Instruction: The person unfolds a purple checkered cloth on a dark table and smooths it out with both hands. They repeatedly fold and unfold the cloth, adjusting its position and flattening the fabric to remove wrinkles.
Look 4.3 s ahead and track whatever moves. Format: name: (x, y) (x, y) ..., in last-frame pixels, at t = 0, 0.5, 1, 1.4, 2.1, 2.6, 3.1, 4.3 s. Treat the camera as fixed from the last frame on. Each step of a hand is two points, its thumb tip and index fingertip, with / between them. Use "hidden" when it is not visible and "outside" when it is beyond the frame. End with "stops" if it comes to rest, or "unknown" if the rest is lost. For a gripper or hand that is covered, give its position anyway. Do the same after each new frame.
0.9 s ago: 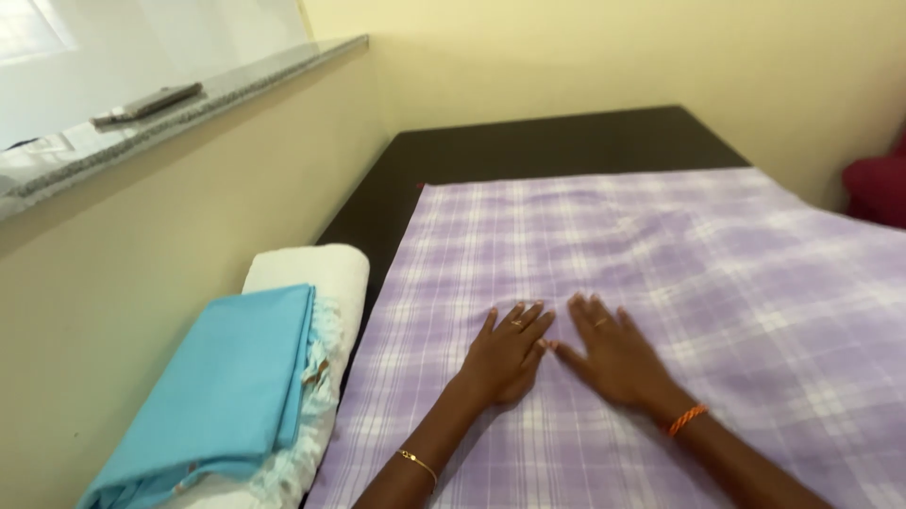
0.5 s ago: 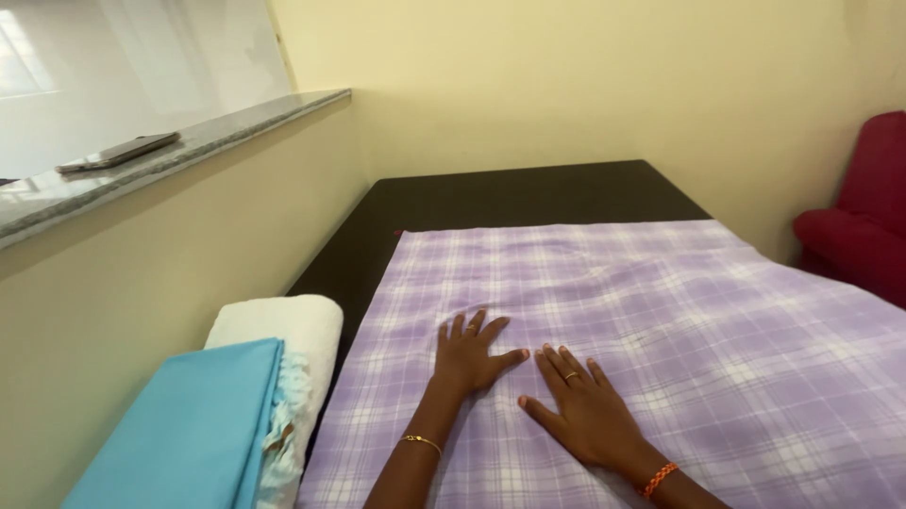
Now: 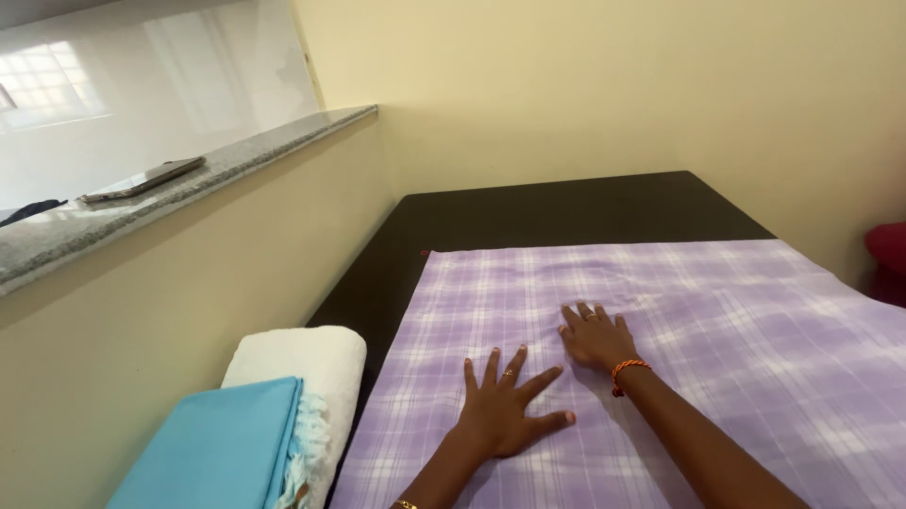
purple checkered cloth: (630, 375) (625, 368) (605, 373) (591, 370) (585, 371) stops
left hand: (574, 421)/(556, 370) (547, 327)/(525, 298) (540, 343)/(525, 315) (474, 322)/(444, 302) (492, 318)/(466, 288) (500, 321)/(470, 299) (499, 321)/(470, 300) (491, 320)/(459, 299)
right hand: (565, 328)/(566, 305) (548, 300)/(551, 284) (532, 278)/(547, 261) (533, 273)/(550, 257) (477, 309)/(466, 293) (504, 284)/(503, 269) (524, 279)/(542, 260) (525, 279)/(535, 261)

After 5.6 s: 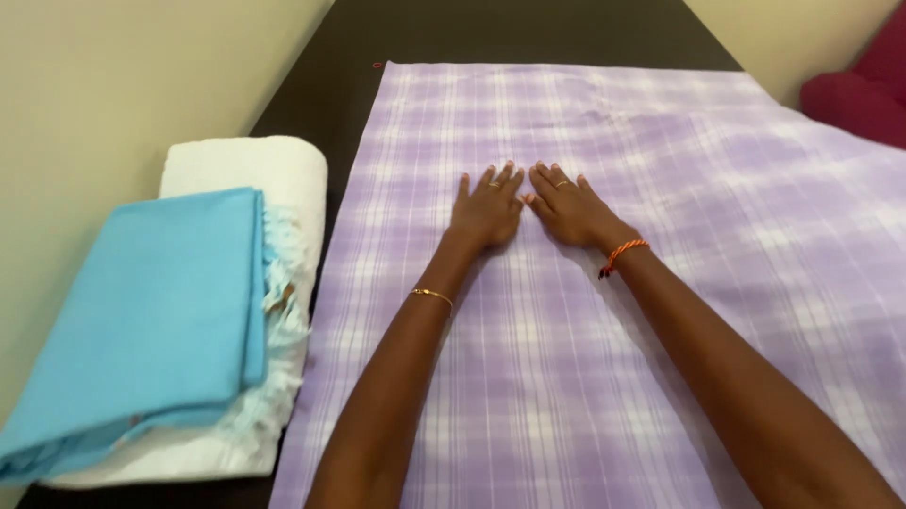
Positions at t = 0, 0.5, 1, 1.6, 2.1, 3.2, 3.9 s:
purple checkered cloth: (602, 269) (599, 315) (584, 311) (565, 286) (562, 290) (554, 265) (567, 248)
left hand: (521, 207)/(518, 172) (489, 228)/(475, 201) (479, 236)/(460, 207) (464, 277)/(453, 238) (403, 259)/(379, 227) (344, 241)/(303, 217) (333, 208)/(313, 206)
right hand: (529, 199)/(533, 170) (500, 366)/(489, 309) unknown

